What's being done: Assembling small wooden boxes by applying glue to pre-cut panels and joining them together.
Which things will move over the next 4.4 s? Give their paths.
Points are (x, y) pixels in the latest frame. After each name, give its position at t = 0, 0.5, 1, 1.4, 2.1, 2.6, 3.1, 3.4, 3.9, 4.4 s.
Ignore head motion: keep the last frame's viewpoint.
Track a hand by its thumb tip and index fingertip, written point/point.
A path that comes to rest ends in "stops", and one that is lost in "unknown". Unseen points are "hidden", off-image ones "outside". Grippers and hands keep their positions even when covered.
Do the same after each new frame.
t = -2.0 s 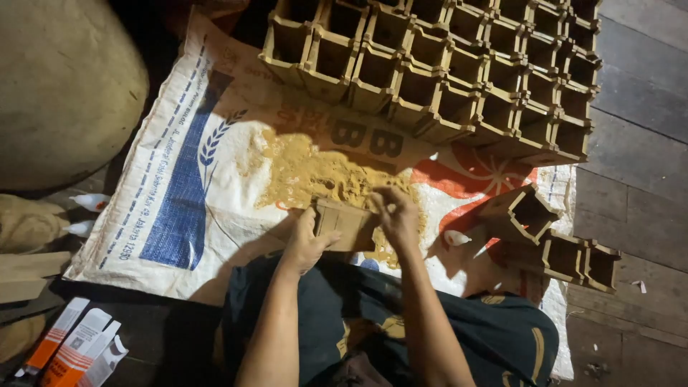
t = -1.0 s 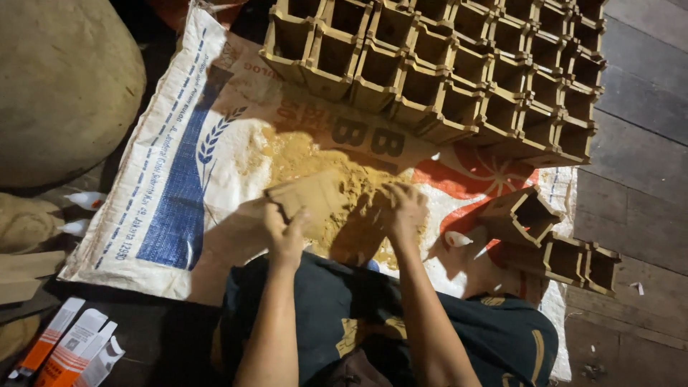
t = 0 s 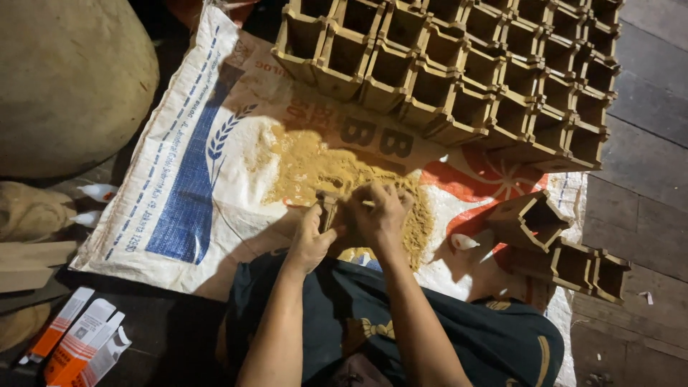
right hand: (355, 199)/(359, 198) (381, 184)/(382, 183) (402, 202)/(406, 204) (357, 204)/(365, 199) (392, 215)/(395, 214) (329, 230)/(332, 207) (326, 233)/(325, 204) (387, 214)/(390, 209) (394, 211)/(395, 212) (365, 215)/(376, 203)

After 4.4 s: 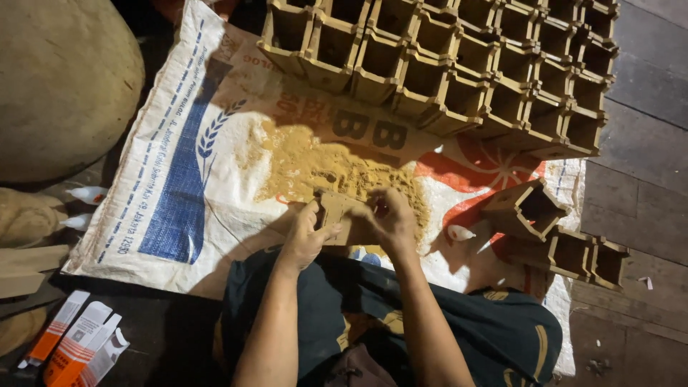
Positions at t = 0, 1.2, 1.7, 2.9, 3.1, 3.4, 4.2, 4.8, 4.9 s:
small wooden box: (347, 219) (346, 218) (333, 203) (340, 217) (342, 218) (341, 216) (343, 216) (354, 225) (354, 220)
left hand: (333, 227)/(323, 217) (349, 228)/(340, 215) (329, 210)/(319, 196) (340, 230)/(346, 206) (352, 222)/(345, 210) (340, 230)/(341, 213) (334, 230)/(332, 219) (353, 230)/(337, 226) (352, 225)/(337, 219)
right hand: (360, 209)/(371, 196) (353, 209)/(361, 194) (403, 226)/(408, 219) (320, 231)/(321, 199) (322, 230)/(324, 196) (320, 231)/(323, 200) (343, 228)/(337, 201) (379, 191)/(380, 180) (397, 196)/(395, 190)

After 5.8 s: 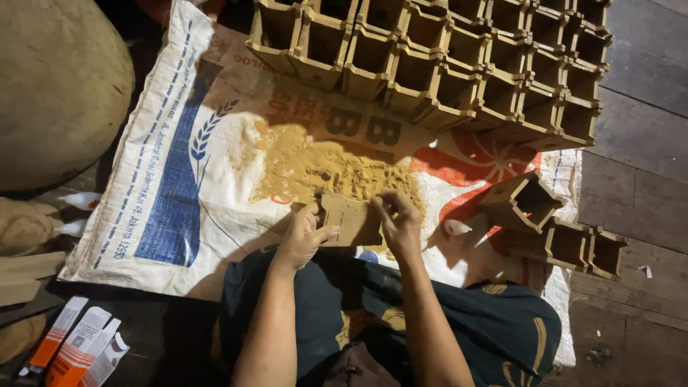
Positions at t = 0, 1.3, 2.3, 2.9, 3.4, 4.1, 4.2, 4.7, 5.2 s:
left hand: (338, 227)/(319, 221) (346, 228)/(326, 224) (347, 225)/(329, 218) (350, 226)/(333, 219) (347, 227)/(335, 217) (337, 226)/(326, 220) (339, 228)/(325, 221) (344, 233)/(324, 228) (337, 223)/(322, 220)
right hand: (371, 201)/(376, 200) (356, 213)/(365, 210) (383, 234)/(394, 223) (391, 209)/(391, 205) (374, 211)/(382, 201) (384, 206)/(386, 207) (367, 205)/(368, 208) (362, 191)/(366, 186) (379, 228)/(390, 220)

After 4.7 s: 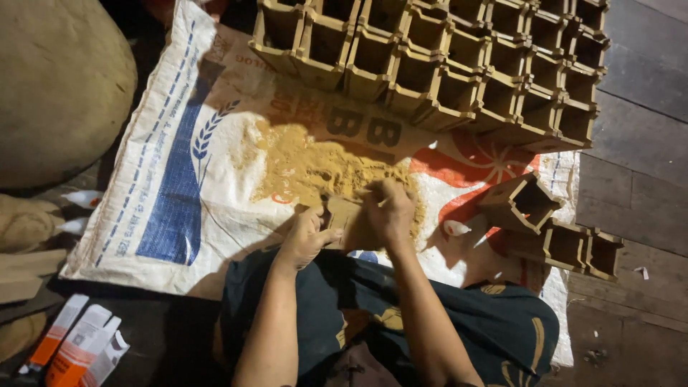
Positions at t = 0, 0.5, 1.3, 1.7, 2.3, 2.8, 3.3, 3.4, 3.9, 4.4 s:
small wooden box: (351, 224) (351, 220) (345, 220) (349, 217) (375, 239) (398, 257) (403, 268) stops
small white glue bottle: (456, 229) (456, 229) (456, 229) (456, 229) (456, 229) (453, 227) (451, 225) (460, 229) (436, 265) (403, 271)
left hand: (346, 233)/(326, 228) (339, 224)/(324, 220) (344, 232)/(337, 222) (336, 222)/(320, 217) (364, 247)/(348, 242) (393, 263)/(380, 243) (394, 273)/(383, 258) (395, 272)/(384, 257) (396, 258)/(394, 257) (361, 245)/(371, 265)
right hand: (363, 192)/(368, 187) (380, 229)/(391, 221) (345, 187)/(355, 180) (388, 229)/(394, 226) (392, 210)/(399, 210) (447, 216)/(456, 216) (449, 228)/(455, 231) (463, 228)/(467, 222) (429, 272)/(446, 260) (403, 277)/(412, 267)

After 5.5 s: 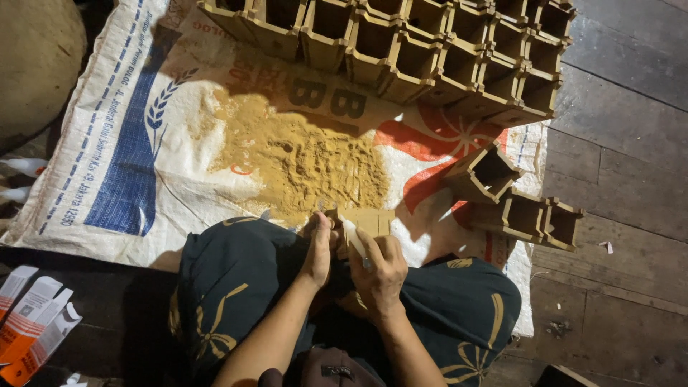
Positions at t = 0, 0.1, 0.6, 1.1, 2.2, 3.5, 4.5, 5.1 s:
small wooden box: (361, 229) (361, 229) (362, 229) (362, 229) (362, 231) (361, 232) (361, 231) (347, 254)
small white glue bottle: (355, 239) (355, 238) (353, 237) (354, 236) (373, 236) (390, 238) (399, 236) (441, 218)
left hand: (321, 211)/(334, 231) (320, 209)/(334, 229) (326, 206)/(340, 227) (332, 211)/(348, 212) (324, 210)/(328, 232) (321, 207)/(329, 229) (326, 207)/(333, 204) (319, 223)/(330, 228)
right hand: (355, 242)/(358, 233) (356, 241)/(357, 234) (354, 240)/(356, 233) (355, 241)/(358, 233) (370, 237)/(375, 233) (387, 238)/(392, 233) (392, 234)/(402, 233) (438, 208)/(433, 203)

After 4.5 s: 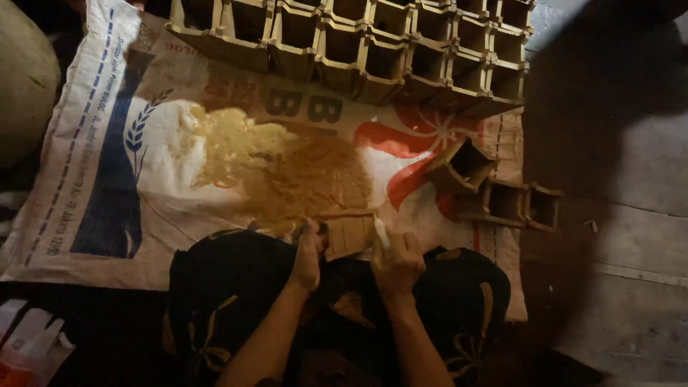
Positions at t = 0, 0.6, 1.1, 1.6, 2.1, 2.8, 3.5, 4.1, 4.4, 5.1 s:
small wooden box: (347, 233) (338, 258) (344, 221) (347, 229) (349, 227) (351, 228) (353, 226) (261, 164) (231, 168) (306, 201)
small white glue bottle: (382, 234) (420, 213) (415, 197) (423, 194) (426, 204) (432, 214) stops
left hand: (310, 213)/(318, 209) (307, 229)/(320, 234) (338, 214)/(316, 225) (343, 222)/(335, 221) (344, 220)/(314, 217) (349, 216)/(316, 220) (351, 234)/(337, 216) (269, 192)/(253, 166) (244, 190)/(218, 165) (279, 217)/(261, 201)
right hand: (377, 233)/(387, 232) (419, 204)/(415, 199) (410, 204)/(421, 197) (410, 207)/(422, 203) (415, 213)/(421, 204) (418, 228)/(457, 204) (448, 227)/(485, 209) (419, 204)/(425, 184) (363, 200)/(366, 187) (331, 217)/(339, 209)

